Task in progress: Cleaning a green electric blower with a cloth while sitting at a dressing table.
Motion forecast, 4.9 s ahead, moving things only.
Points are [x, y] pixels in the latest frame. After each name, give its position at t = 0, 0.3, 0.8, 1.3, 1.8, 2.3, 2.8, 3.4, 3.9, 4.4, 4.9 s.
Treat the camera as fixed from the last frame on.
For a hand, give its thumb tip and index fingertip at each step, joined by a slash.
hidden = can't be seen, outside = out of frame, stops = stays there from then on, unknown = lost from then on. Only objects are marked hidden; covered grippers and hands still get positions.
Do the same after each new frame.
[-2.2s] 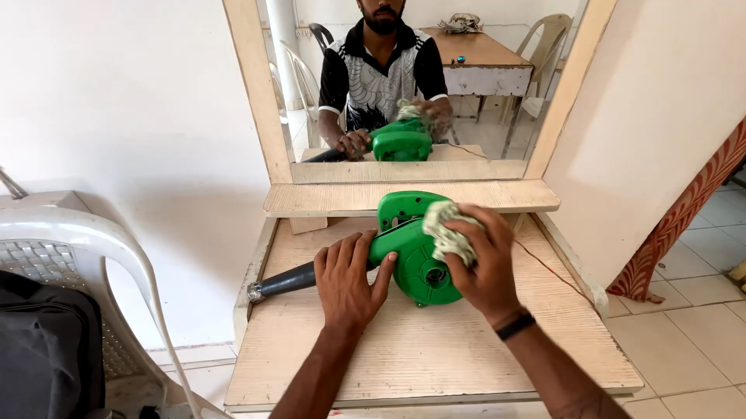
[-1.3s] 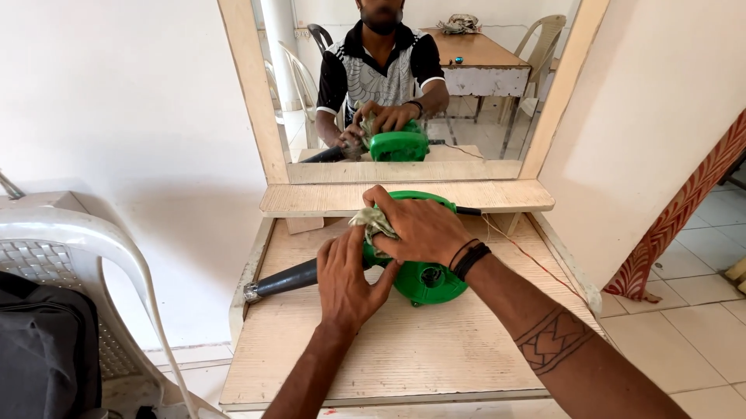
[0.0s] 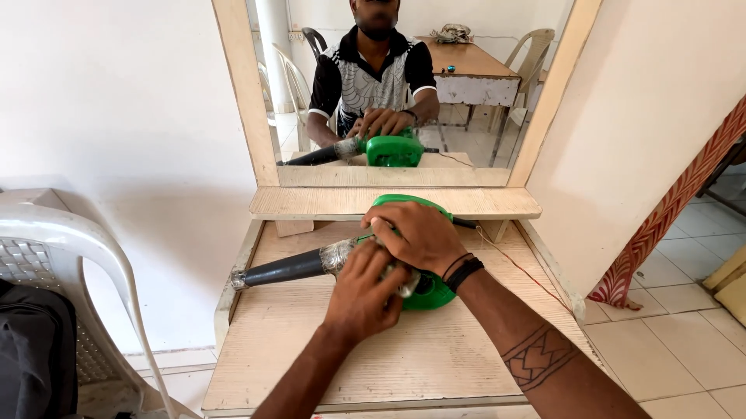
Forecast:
pale green patterned cloth: [399, 277] [397, 302] [401, 294] [397, 290] [370, 235] [384, 238] [432, 260] [450, 261] stops
left hand: [393, 291]/[404, 273] [395, 323]/[409, 308] [398, 312]/[411, 300] [392, 301]/[410, 295] [374, 253]/[356, 200] [377, 260]/[348, 242] stops
right hand: [376, 221]/[370, 227] [374, 230]/[374, 235] [373, 224]/[374, 234] [372, 218]/[371, 232] [358, 240]/[361, 208] [374, 235]/[375, 222] [426, 268]/[429, 256] [447, 265]/[451, 252] [441, 264]/[448, 252] [453, 261]/[458, 249] [448, 260]/[455, 247]

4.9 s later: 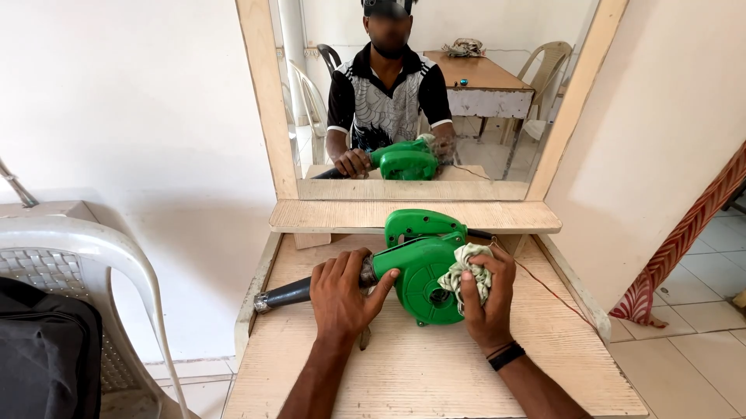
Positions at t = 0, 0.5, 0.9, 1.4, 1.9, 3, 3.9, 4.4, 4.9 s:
pale green patterned cloth: [467, 274] [416, 250] [387, 254] [428, 250] [472, 280] [478, 265] [380, 231] [423, 225] [412, 215]
right hand: [467, 274]/[474, 260] [407, 253]/[407, 241] [373, 263]/[378, 250] [415, 245]/[421, 237] [474, 272]/[479, 264] [489, 246]/[468, 252] [371, 234]/[376, 228] [432, 203]/[437, 207] [403, 222]/[391, 210]

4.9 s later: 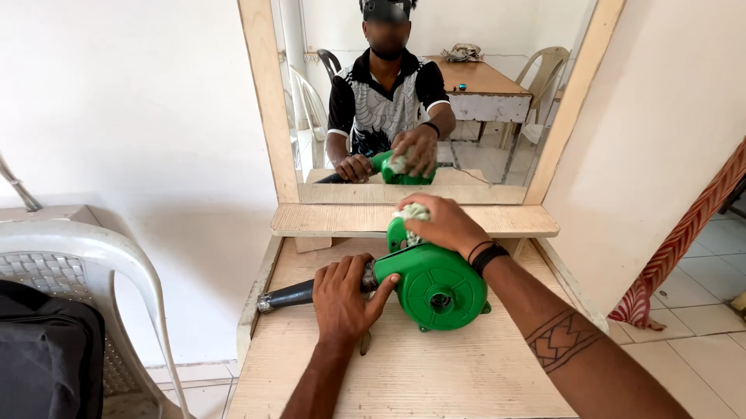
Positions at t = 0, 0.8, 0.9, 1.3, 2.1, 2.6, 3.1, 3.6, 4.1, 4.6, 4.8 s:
pale green patterned cloth: [414, 219] [426, 225] [426, 226] [425, 224] [392, 230] [382, 247] [376, 245] [362, 245] [381, 273] [412, 264] [431, 254]
left hand: [397, 277]/[370, 262] [398, 276]/[371, 261] [399, 277]/[371, 261] [399, 278]/[371, 262] [398, 277]/[370, 262] [397, 278]/[369, 259] [395, 275]/[360, 235] [380, 271]/[352, 240] [381, 282]/[374, 265] [418, 284]/[418, 251] [450, 280]/[436, 242]
right hand: [405, 226]/[392, 214] [430, 209]/[436, 202] [433, 207]/[441, 206] [429, 208]/[436, 217] [394, 241]/[397, 230] [384, 256]/[406, 257] [386, 254]/[384, 248] [391, 256]/[368, 254] [453, 266]/[444, 260] [463, 282]/[458, 255] [461, 283]/[456, 257]

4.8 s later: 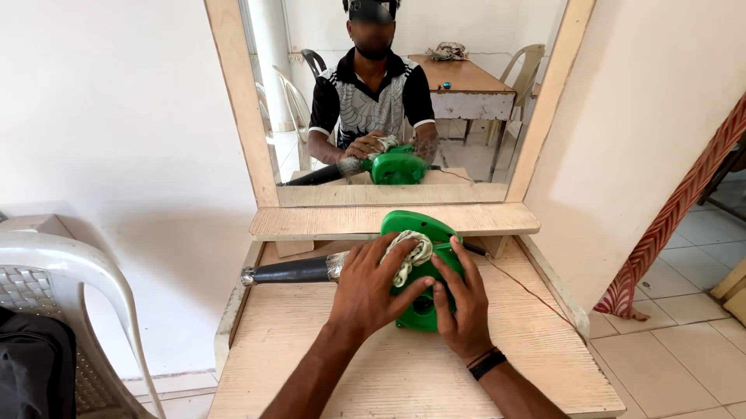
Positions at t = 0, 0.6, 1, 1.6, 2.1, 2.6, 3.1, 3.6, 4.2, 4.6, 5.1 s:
pale green patterned cloth: [408, 254] [421, 251] [383, 255] [402, 287] [404, 276] [403, 287] [424, 292] [481, 274] [462, 267] [437, 244] [468, 259]
left hand: [427, 279]/[412, 241] [433, 266]/[418, 245] [396, 249]/[378, 250] [404, 307]/[399, 264] [394, 302]/[412, 275] [395, 305]/[406, 280] [423, 321]/[411, 261] [379, 267]/[359, 238] [392, 275]/[360, 253] stops
right hand: [439, 281]/[433, 256] [439, 282]/[433, 260] [437, 281]/[433, 260] [436, 283]/[433, 259] [437, 283]/[433, 260] [426, 296]/[424, 266] [423, 305]/[428, 283] [491, 288]/[485, 266] [457, 284]/[455, 258] [441, 260]/[436, 238] [466, 271]/[461, 254]

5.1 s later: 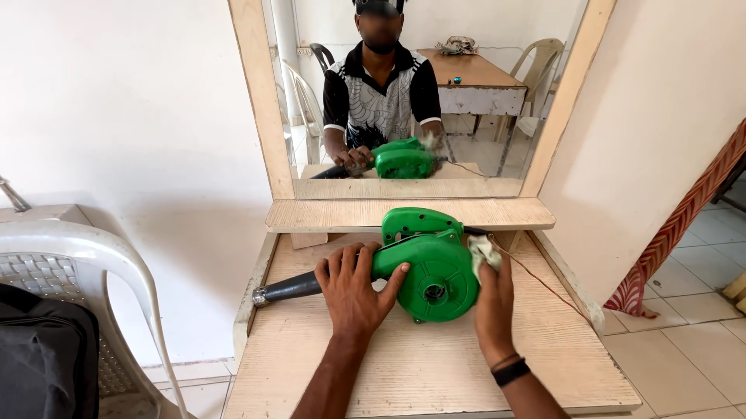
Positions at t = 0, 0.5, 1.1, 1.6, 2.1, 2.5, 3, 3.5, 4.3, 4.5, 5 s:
pale green patterned cloth: [484, 254] [442, 242] [392, 231] [402, 217] [417, 220] [453, 224] [483, 262] [469, 236] [426, 199] [409, 202] [425, 211]
right hand: [482, 265]/[477, 249] [433, 263]/[427, 238] [392, 235]/[394, 224] [385, 225]/[407, 225] [410, 219]/[418, 218] [452, 212]/[443, 218] [491, 266]/[472, 273] [475, 245]/[472, 236] [430, 217]/[415, 202] [413, 218]/[403, 200] [424, 214]/[429, 216]

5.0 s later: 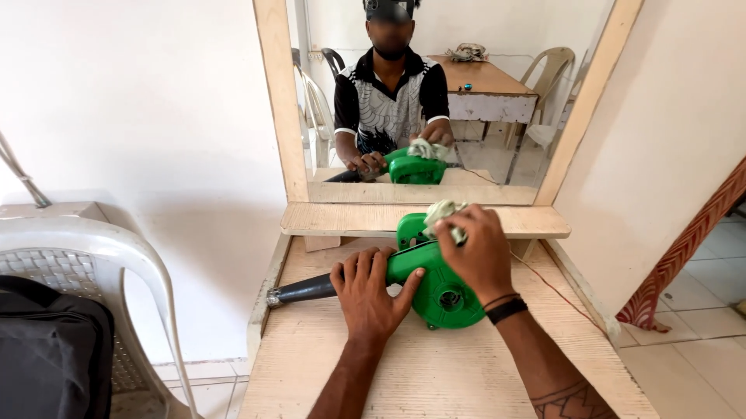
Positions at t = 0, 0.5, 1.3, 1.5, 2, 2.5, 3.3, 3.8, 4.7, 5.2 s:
pale green patterned cloth: [444, 219] [439, 236] [430, 242] [413, 244] [454, 257] [473, 273] [478, 286] [411, 282] [468, 330] [500, 302]
left hand: [422, 272]/[391, 253] [422, 273]/[391, 254] [419, 274]/[389, 252] [412, 275]/[384, 251] [422, 272]/[391, 252] [423, 274]/[392, 255] [423, 273]/[392, 254] [389, 265]/[393, 250] stops
right hand: [443, 222]/[447, 223] [423, 233]/[444, 242] [419, 254]/[432, 258] [408, 273]/[408, 258] [440, 283]/[445, 278] [468, 293]/[475, 286] [477, 279]/[493, 288] [402, 306]/[396, 279] [476, 327]/[474, 319] [507, 305]/[510, 294]

